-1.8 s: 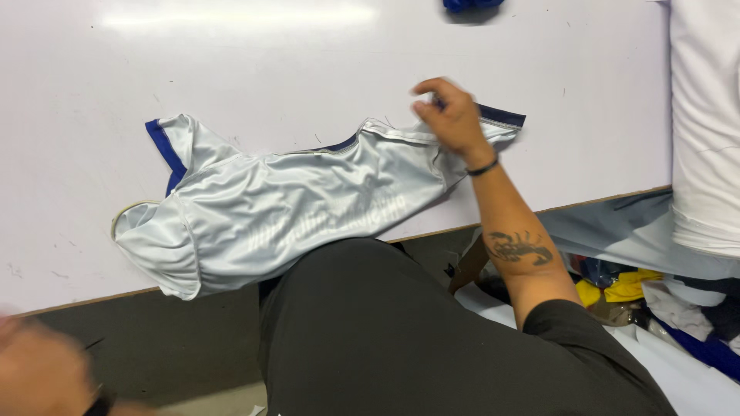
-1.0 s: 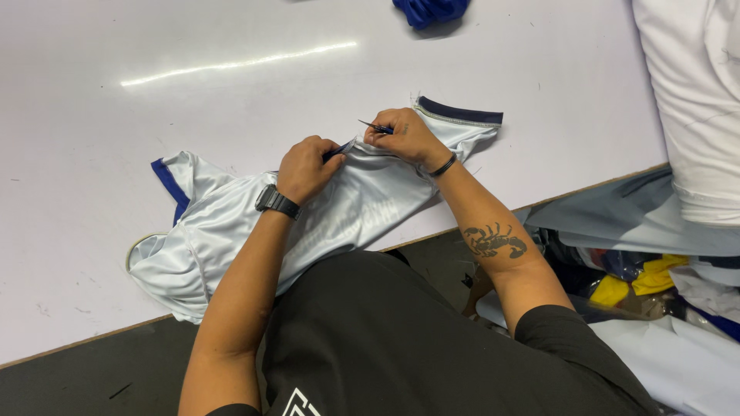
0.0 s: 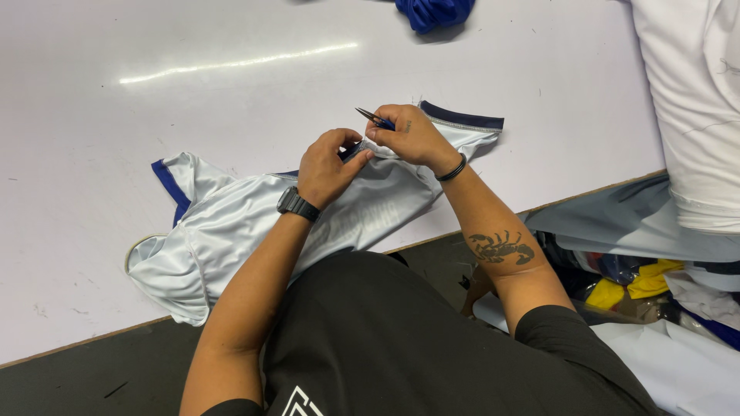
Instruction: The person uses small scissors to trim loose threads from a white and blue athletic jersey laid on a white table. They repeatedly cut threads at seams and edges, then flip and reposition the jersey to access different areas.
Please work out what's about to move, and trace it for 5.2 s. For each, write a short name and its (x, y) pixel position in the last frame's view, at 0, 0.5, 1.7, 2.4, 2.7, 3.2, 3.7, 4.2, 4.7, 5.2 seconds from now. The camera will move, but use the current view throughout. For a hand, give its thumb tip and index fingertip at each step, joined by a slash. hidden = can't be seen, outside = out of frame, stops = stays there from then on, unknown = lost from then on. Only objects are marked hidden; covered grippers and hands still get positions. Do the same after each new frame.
white and blue jersey: (324, 216) (326, 211) (324, 215) (328, 215) (328, 220) (328, 222) (309, 216) (306, 226) (273, 168) (278, 157)
small blue thread scissors: (377, 119) (390, 113) (406, 142) (416, 156) (388, 157) (387, 162) (408, 121) (424, 158) (432, 117) (400, 159)
left hand: (368, 152)/(359, 137) (364, 141)/(364, 138) (350, 134)/(352, 139) (362, 132)/(360, 140) (366, 140)/(363, 145) (366, 143)/(362, 150) (138, 170)/(117, 151) (250, 223)/(247, 211) (214, 195)/(219, 190) (251, 210)/(245, 199)
right hand: (370, 135)/(372, 137) (379, 124)/(382, 131) (397, 148)/(404, 140) (405, 164)/(408, 150) (379, 165)/(382, 156) (379, 169)/(383, 162) (403, 131)/(399, 116) (421, 158)/(424, 160) (416, 106)/(416, 104) (386, 157)/(385, 147)

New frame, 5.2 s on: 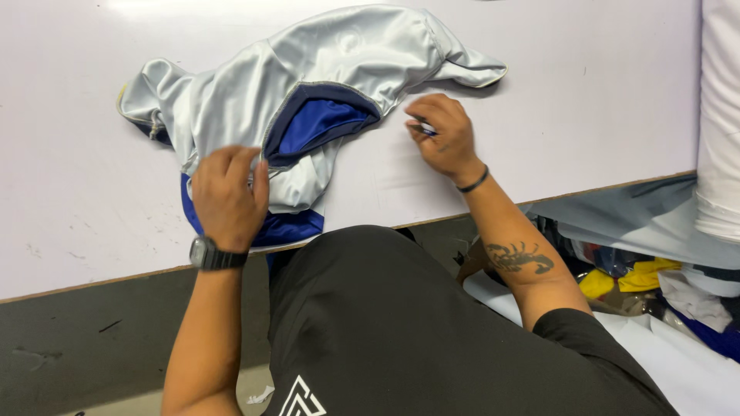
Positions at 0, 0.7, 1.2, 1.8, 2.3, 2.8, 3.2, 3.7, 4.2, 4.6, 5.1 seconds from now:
white and blue jersey: (295, 110) (302, 100) (307, 111) (249, 138) (249, 139) (249, 138) (303, 122) (304, 125) (301, 121) (302, 139) (303, 138)
small blue thread scissors: (425, 127) (348, 96) (364, 107) (369, 110) (363, 119) (415, 45) (417, 89) (389, 123) (359, 118) (430, 74) (407, 79)
left hand: (262, 166)/(256, 153) (314, 76)/(297, 64) (314, 107)/(300, 102) (336, 124)/(334, 110) (343, 132)/(340, 121) (340, 129)/(336, 121) (276, 105)/(251, 73) (292, 109)/(289, 93) (279, 106)/(276, 93) (298, 120)/(313, 132) (293, 101)/(306, 90)
right hand: (411, 124)/(411, 112) (338, 95)/(332, 76) (348, 113)/(345, 86) (356, 126)/(366, 106) (349, 133)/(361, 116) (418, 48)/(403, 56) (404, 88)/(399, 88) (381, 126)/(375, 114) (342, 123)/(349, 109) (412, 79)/(403, 95) (385, 113)/(378, 86)

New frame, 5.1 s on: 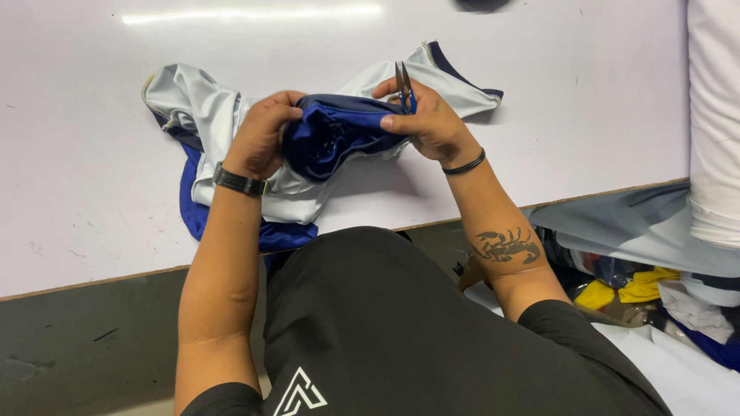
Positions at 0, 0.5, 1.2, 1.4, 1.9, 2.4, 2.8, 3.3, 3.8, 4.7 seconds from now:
white and blue jersey: (306, 144) (292, 154) (282, 144) (274, 144) (299, 147) (285, 144) (293, 149) (281, 159) (276, 156) (275, 161)
small blue thread scissors: (406, 90) (408, 98) (435, 120) (416, 152) (546, 99) (432, 55) (470, 96) (434, 132) (430, 133) (421, 132)
left hand: (297, 110)/(310, 100) (380, 168)/(374, 134) (367, 138)/(374, 138) (361, 130)/(371, 140) (354, 216)/(350, 210) (406, 65)/(400, 43) (422, 108)/(422, 106) (399, 121)/(410, 126) (399, 118)/(407, 129) (392, 148)/(380, 130)
right hand: (384, 121)/(378, 97) (394, 115)/(384, 97) (421, 126)/(418, 115) (393, 155)/(400, 140) (528, 87)/(519, 102) (415, 57)/(431, 48) (447, 109)/(451, 90) (420, 136)/(441, 122) (415, 141)/(435, 126) (399, 139)/(406, 130)

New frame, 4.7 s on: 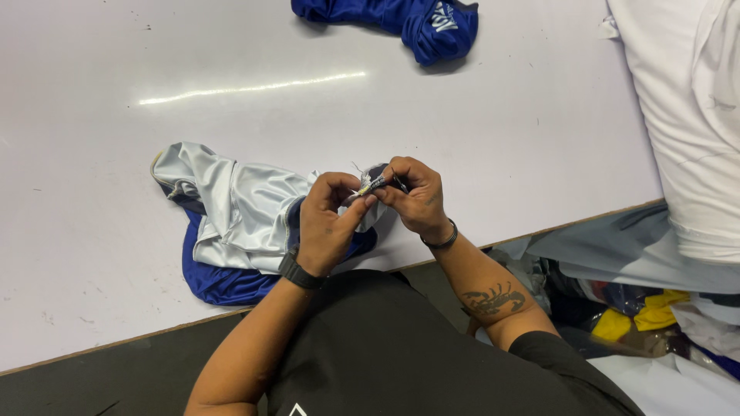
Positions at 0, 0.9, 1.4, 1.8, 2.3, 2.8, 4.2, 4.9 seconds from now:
small blue thread scissors: (397, 183) (406, 187) (413, 189) (417, 184) (412, 175) (401, 183) (396, 185) (404, 152)
left hand: (372, 199)/(359, 185) (369, 201)/(366, 192) (370, 205)/(366, 195) (350, 183)/(348, 177) (348, 185)/(348, 176) (342, 173)/(353, 173) (366, 176)/(379, 180) (359, 169)/(360, 168)
right hand: (377, 190)/(384, 182) (394, 199)/(404, 183) (399, 196)/(406, 184) (393, 200)/(403, 174) (394, 197)/(381, 171) (370, 186)/(379, 180) (385, 191)/(386, 179) (395, 163)/(394, 179)

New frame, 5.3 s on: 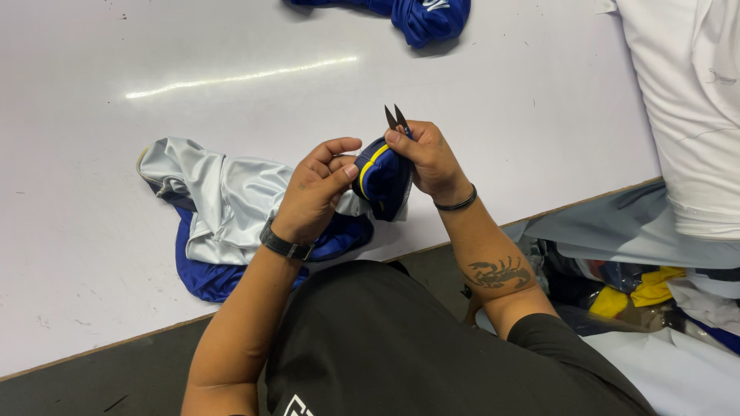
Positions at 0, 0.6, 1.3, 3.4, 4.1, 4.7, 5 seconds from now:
white and blue jersey: (254, 214) (250, 214) (251, 213) (211, 189) (265, 162) (287, 120) (288, 113)
small blue thread scissors: (399, 122) (419, 149) (394, 163) hidden (382, 108) (465, 72) (357, 100)
left hand: (353, 167)/(359, 145) (361, 172)/(370, 161) (369, 173)/(376, 160) (195, 125)/(214, 122) (265, 231)/(218, 211) (150, 256)/(129, 243) (169, 86)/(166, 105)
right hand: (392, 133)/(389, 149) (410, 155)/(414, 131) (384, 172)/(396, 157) unknown

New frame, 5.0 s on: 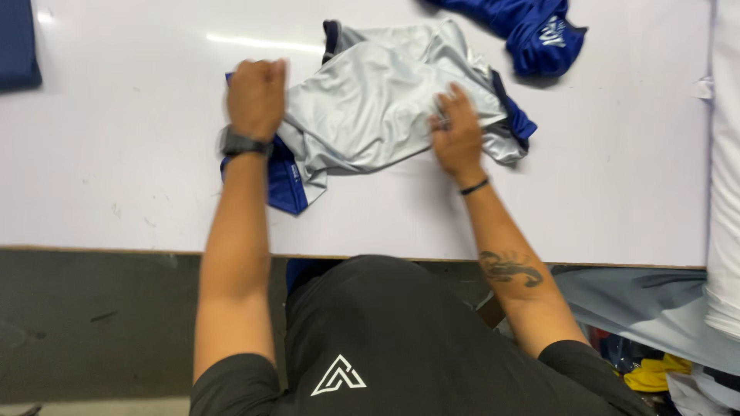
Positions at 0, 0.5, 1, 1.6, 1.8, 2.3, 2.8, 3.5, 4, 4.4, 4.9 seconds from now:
white and blue jersey: (376, 110) (384, 166) (400, 185) (387, 170) (371, 180) (362, 202) (362, 202) (349, 78) (327, 72) (338, 112) (344, 112)
small blue thread scissors: (443, 118) (468, 230) (480, 142) (544, 212) (559, 228) (500, 174) (374, 118) (540, 72) (695, 28) (487, 127) (432, 138)
left hand: (289, 54)/(277, 70) (374, 34)/(388, 76) (394, 140)/(409, 128) (314, 191)/(318, 173) (349, 255)/(355, 239) (367, 207)/(371, 190) (256, 174)/(255, 141) unknown
right hand: (433, 114)/(438, 90) (456, 213)/(447, 211) (438, 155)/(443, 122) (701, 202)/(668, 211) (549, 210)/(559, 204) (483, 168)/(482, 160) (370, 128)/(364, 96) outside (617, 29)/(636, 20) (468, 126)/(473, 105) (409, 136)/(414, 119)

